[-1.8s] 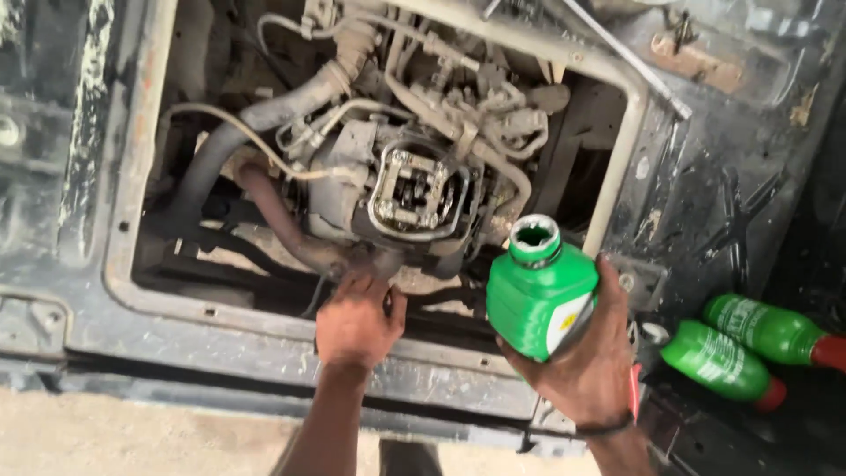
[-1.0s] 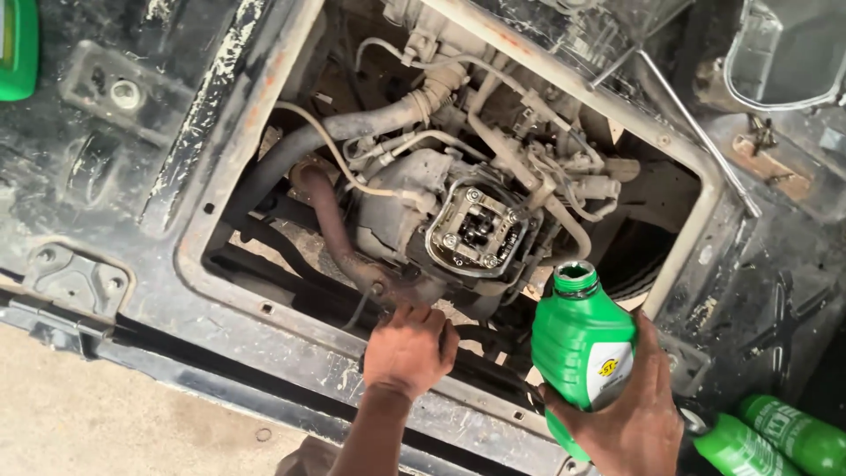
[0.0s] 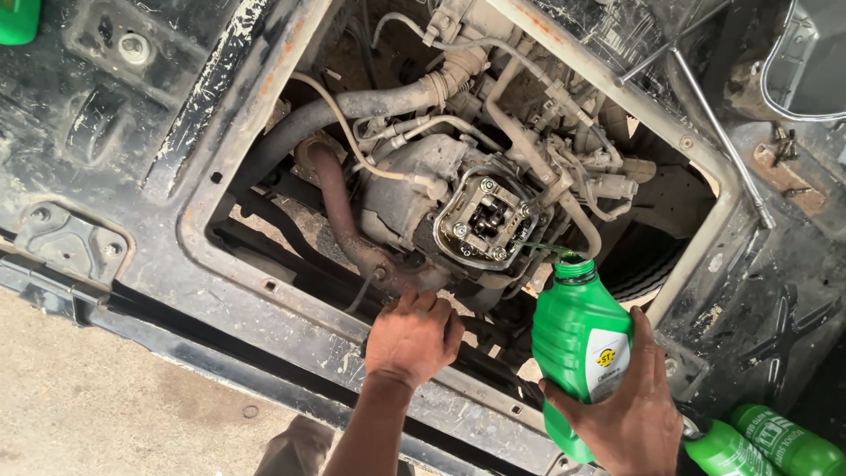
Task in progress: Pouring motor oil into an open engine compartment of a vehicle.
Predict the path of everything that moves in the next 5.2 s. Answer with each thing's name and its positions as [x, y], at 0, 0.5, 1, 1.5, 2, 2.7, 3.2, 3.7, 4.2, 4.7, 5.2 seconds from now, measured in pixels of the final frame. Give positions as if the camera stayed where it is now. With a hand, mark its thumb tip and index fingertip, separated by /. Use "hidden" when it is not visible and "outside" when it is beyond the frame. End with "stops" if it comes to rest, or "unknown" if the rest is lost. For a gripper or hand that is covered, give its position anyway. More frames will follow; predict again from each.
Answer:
right hand: [546, 382]/[644, 309] [550, 386]/[646, 311] [549, 398]/[646, 322] [551, 400]/[646, 325] [548, 402]/[639, 324] [547, 393]/[638, 317] [547, 392]/[638, 319] [548, 398]/[637, 321] stops

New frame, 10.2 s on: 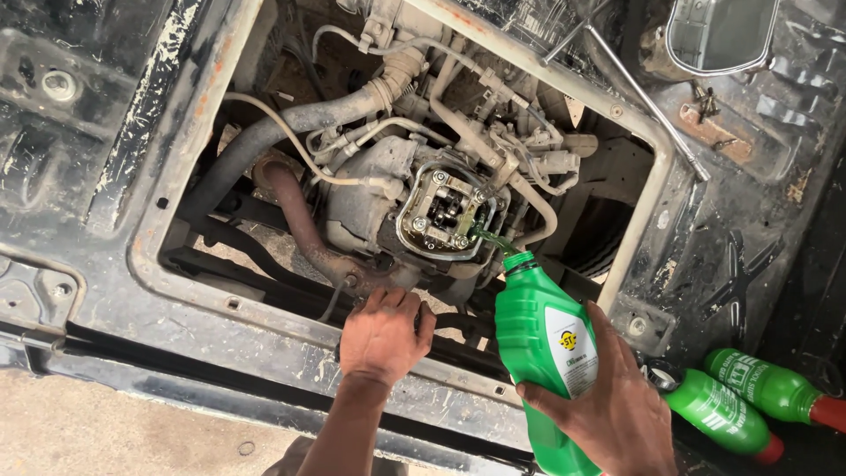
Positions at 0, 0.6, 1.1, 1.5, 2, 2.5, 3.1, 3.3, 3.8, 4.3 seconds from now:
green motor oil bottle: [547, 354] [546, 352] [550, 349] [556, 347] [564, 342] [569, 333] [570, 324] [564, 319] [575, 273] [597, 253]
right hand: [521, 391]/[601, 302] [520, 390]/[599, 300] [525, 386]/[602, 299] [534, 385]/[608, 299] [542, 381]/[615, 294] [546, 369]/[617, 285] [548, 362]/[608, 272] [547, 355]/[598, 255] [544, 326]/[556, 221] [564, 309]/[552, 204]

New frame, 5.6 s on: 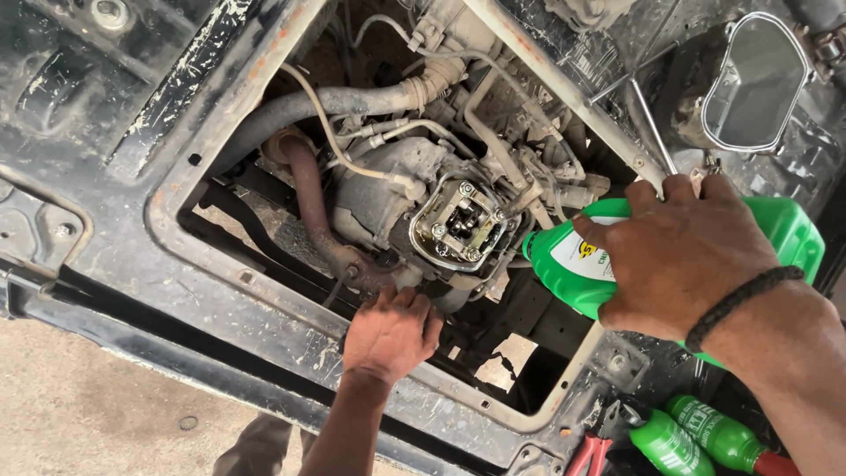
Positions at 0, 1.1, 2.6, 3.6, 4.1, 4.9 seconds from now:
green motor oil bottle: [654, 264] [649, 247] [651, 259] [653, 260] [641, 271] [654, 270]
right hand: [604, 328]/[585, 229] [607, 302]/[583, 223] [614, 312]/[591, 225] [615, 317]/[588, 226] [601, 317]/[581, 228] [617, 316]/[589, 222]

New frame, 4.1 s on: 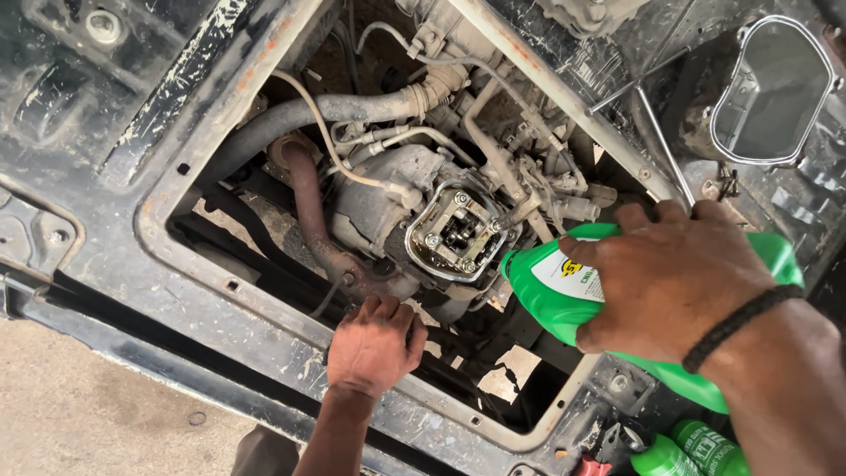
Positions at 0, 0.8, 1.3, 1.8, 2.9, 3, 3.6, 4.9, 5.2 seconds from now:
green motor oil bottle: [632, 301] [644, 302] [651, 302] [664, 306] [503, 347] [495, 345] outside outside outside
black bottle cap: [632, 439] [632, 439] [632, 439] [632, 439] [632, 439] [632, 439] hidden outside outside
left hand: [416, 317]/[401, 321] [416, 317]/[401, 321] [413, 317]/[399, 323] [413, 317]/[400, 323] [416, 339]/[398, 320] [428, 352]/[412, 302] outside/[470, 411] outside/[419, 460] outside
right hand: [586, 348]/[571, 250] [602, 348]/[580, 245] [603, 354]/[593, 244] [643, 381]/[622, 252] [461, 365]/[560, 345] [450, 375]/[548, 354] [598, 436]/[619, 407] outside outside

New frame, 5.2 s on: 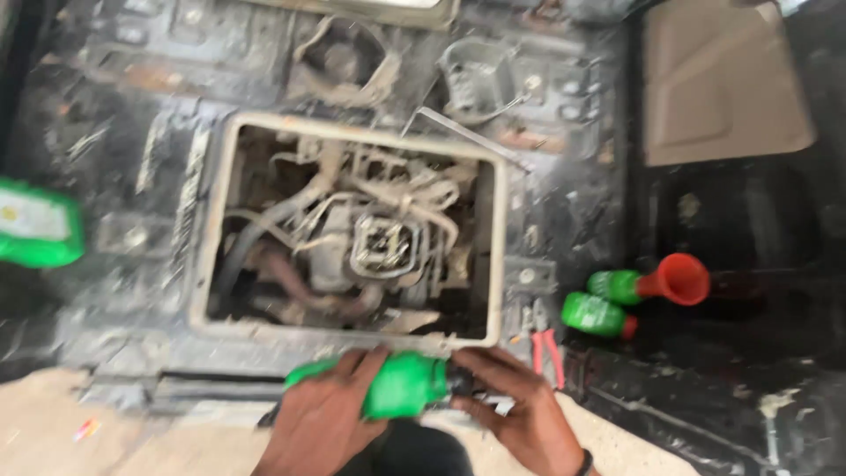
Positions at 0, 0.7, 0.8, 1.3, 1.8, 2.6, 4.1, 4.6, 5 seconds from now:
green motor oil bottle: [377, 386] [363, 361] [357, 363] [354, 369] [360, 362] [348, 303] [581, 246] stops
green motor oil bottle: [32, 225] [32, 225] [32, 225] [32, 225] [32, 225] [32, 225] [32, 225] outside [79, 297]
black bottle cap: [461, 379] [448, 359] [444, 369] [441, 383] [443, 377] [438, 324] [571, 309] stops
left hand: [373, 429]/[378, 339] [370, 406]/[381, 325] [368, 405]/[382, 326] [368, 413]/[386, 337] [367, 383]/[392, 338] [356, 350]/[378, 282] [144, 375]/[107, 352] [23, 258]/outside [119, 324]/[39, 313]
right hand: [458, 400]/[455, 352] [442, 389]/[468, 397] [437, 398]/[467, 376] [448, 361]/[457, 392] [448, 362]/[442, 385] [435, 328]/[449, 341] [599, 296]/[549, 283] unknown

